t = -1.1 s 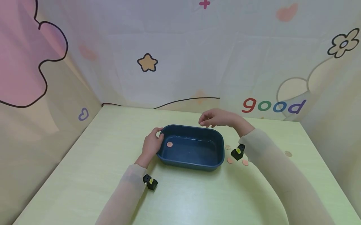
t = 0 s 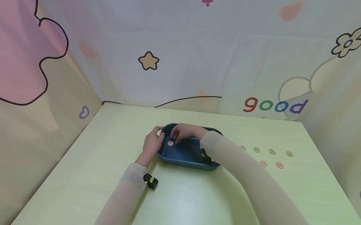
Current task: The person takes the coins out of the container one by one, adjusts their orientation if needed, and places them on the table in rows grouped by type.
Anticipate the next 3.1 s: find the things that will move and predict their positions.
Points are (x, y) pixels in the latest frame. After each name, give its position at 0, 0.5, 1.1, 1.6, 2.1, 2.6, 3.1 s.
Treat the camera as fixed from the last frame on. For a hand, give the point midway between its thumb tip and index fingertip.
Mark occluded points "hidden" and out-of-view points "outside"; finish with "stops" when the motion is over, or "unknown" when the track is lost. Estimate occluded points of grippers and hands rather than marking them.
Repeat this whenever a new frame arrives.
copper coin: (170, 143) (170, 143) (171, 144) (172, 146) (177, 135) (195, 133) (215, 137)
right hand: (176, 138) (173, 140) (172, 141) (175, 141) (179, 133) (197, 131) (216, 135)

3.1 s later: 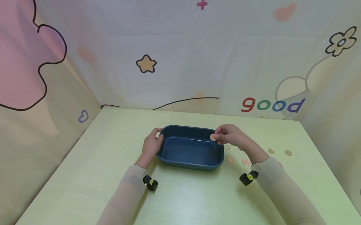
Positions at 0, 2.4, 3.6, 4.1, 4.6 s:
copper coin: (213, 137) hidden hidden hidden (295, 166)

